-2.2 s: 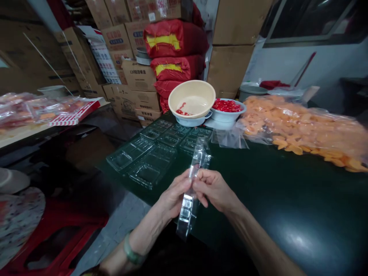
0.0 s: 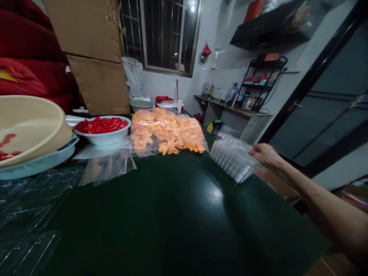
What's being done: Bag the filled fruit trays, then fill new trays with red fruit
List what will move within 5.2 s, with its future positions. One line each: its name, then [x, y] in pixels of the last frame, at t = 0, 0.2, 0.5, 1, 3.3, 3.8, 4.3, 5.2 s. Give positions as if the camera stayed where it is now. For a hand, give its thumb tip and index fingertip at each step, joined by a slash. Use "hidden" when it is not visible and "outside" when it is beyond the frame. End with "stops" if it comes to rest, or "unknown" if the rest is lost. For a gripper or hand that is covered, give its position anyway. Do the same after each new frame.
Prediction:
small stack of clear plastic trays: [237, 146] [247, 135] [176, 174] [166, 217] [151, 264] [151, 264] [153, 258] [127, 273]
right hand: [249, 153]/[254, 156] [262, 152]/[268, 158] [182, 237]/[185, 249] outside unknown

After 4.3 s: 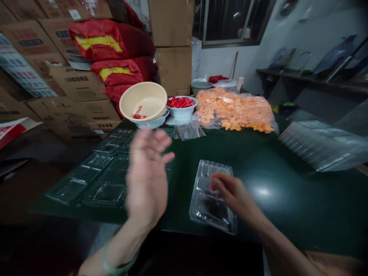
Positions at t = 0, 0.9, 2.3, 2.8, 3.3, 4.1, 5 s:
small stack of clear plastic trays: [213, 195] [200, 193] [178, 200] [169, 198] [194, 188] [195, 191] [176, 186]
clear plastic compartment tray: hidden hidden [198, 145] [183, 138] [181, 136] stops
left hand: [160, 158]/[166, 146] [166, 173]/[187, 194] [144, 185]/[173, 164] [133, 187]/[160, 165] [177, 177]/[187, 188] [166, 180]/[185, 200] [147, 182]/[167, 163]
right hand: [209, 179]/[208, 190] [174, 183]/[180, 189] [206, 134]/[213, 140] [193, 135]/[193, 137] [173, 198]/[185, 196] [170, 185]/[179, 194] [201, 175]/[208, 186]

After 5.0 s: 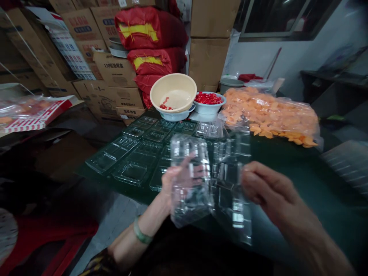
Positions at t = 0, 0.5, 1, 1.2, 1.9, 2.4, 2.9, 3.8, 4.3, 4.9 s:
small stack of clear plastic trays: [191, 180] [160, 178] [217, 191] [218, 188] [220, 185] [191, 169] [209, 168] [226, 173] [193, 159] [247, 188]
clear plastic compartment tray: [233, 184] [203, 174] [193, 174] stops
clear plastic compartment tray: hidden hidden hidden hidden hidden [237, 151] [236, 143] [241, 142] stops
clear plastic compartment tray: hidden hidden hidden hidden hidden hidden hidden hidden [241, 188] [259, 196]
left hand: [179, 170]/[196, 156] [142, 168]/[168, 150] [208, 173]/[229, 189] [205, 168]/[227, 188] [220, 172]/[225, 167] [179, 151]/[196, 145] [200, 150]/[213, 147] [227, 165]/[228, 155] [185, 145]/[200, 138] [244, 165]/[257, 163]
right hand: [238, 176]/[243, 189] [220, 172]/[225, 175] [206, 189]/[218, 194] [213, 182]/[220, 193] [221, 181]/[223, 190] [251, 147]/[258, 152] [254, 136]/[252, 140] [233, 171]/[234, 182] [261, 189]/[271, 194] [244, 180]/[253, 187]

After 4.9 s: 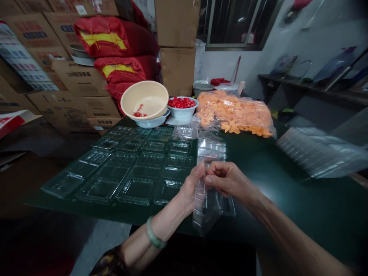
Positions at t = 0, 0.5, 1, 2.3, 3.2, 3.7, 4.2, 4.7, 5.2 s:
small stack of clear plastic trays: [208, 184] [192, 169] [186, 170] [284, 199] [250, 188] [252, 187] [253, 198] stops
clear plastic compartment tray: hidden [228, 161] [238, 144] [242, 146] stops
small stack of clear plastic trays: hidden hidden hidden hidden hidden [324, 140] [332, 116] [280, 140] [250, 158]
left hand: [202, 163]/[218, 159] [195, 159]/[199, 148] [181, 152]/[196, 147] [287, 190]/[251, 166] [265, 220]/[263, 200] [278, 206]/[275, 192] [291, 179]/[290, 169] [272, 136]/[263, 136] [250, 156]/[226, 139]
right hand: [202, 177]/[214, 181] [246, 159]/[246, 166] [249, 142]/[249, 146] [306, 186]/[285, 181] [304, 153]/[309, 149] [320, 143]/[326, 150] [337, 119]/[339, 126] [304, 159]/[310, 152] [253, 174]/[275, 182]

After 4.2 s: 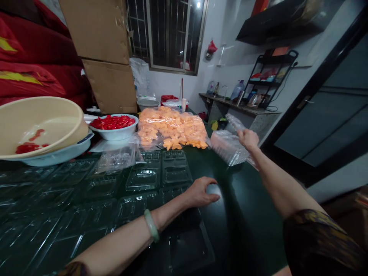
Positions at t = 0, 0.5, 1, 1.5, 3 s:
small stack of clear plastic trays: [237, 129] [191, 168] [144, 216] [106, 264] [116, 264]
left hand: [219, 199]/[218, 185] [185, 164]/[183, 161] [133, 220]/[141, 174] [96, 233]/[144, 221] [100, 267]/[149, 230]
right hand: [240, 131]/[243, 135] [206, 193]/[212, 180] [123, 268]/[159, 266] outside/[104, 274] [124, 233]/[132, 255]

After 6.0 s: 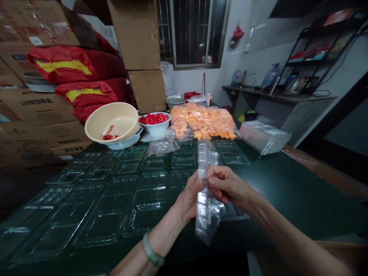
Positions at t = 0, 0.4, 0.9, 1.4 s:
small stack of clear plastic trays: [207, 192] [203, 185] [186, 187] [208, 188]
clear plastic compartment tray: hidden [223, 189] [267, 197] [255, 194]
left hand: [200, 181]/[215, 175] [203, 181]/[206, 164] [176, 176]/[195, 163] [208, 181]/[213, 167]
right hand: [210, 179]/[212, 185] [233, 177]/[236, 190] [279, 192]/[291, 196] [267, 179]/[269, 179]

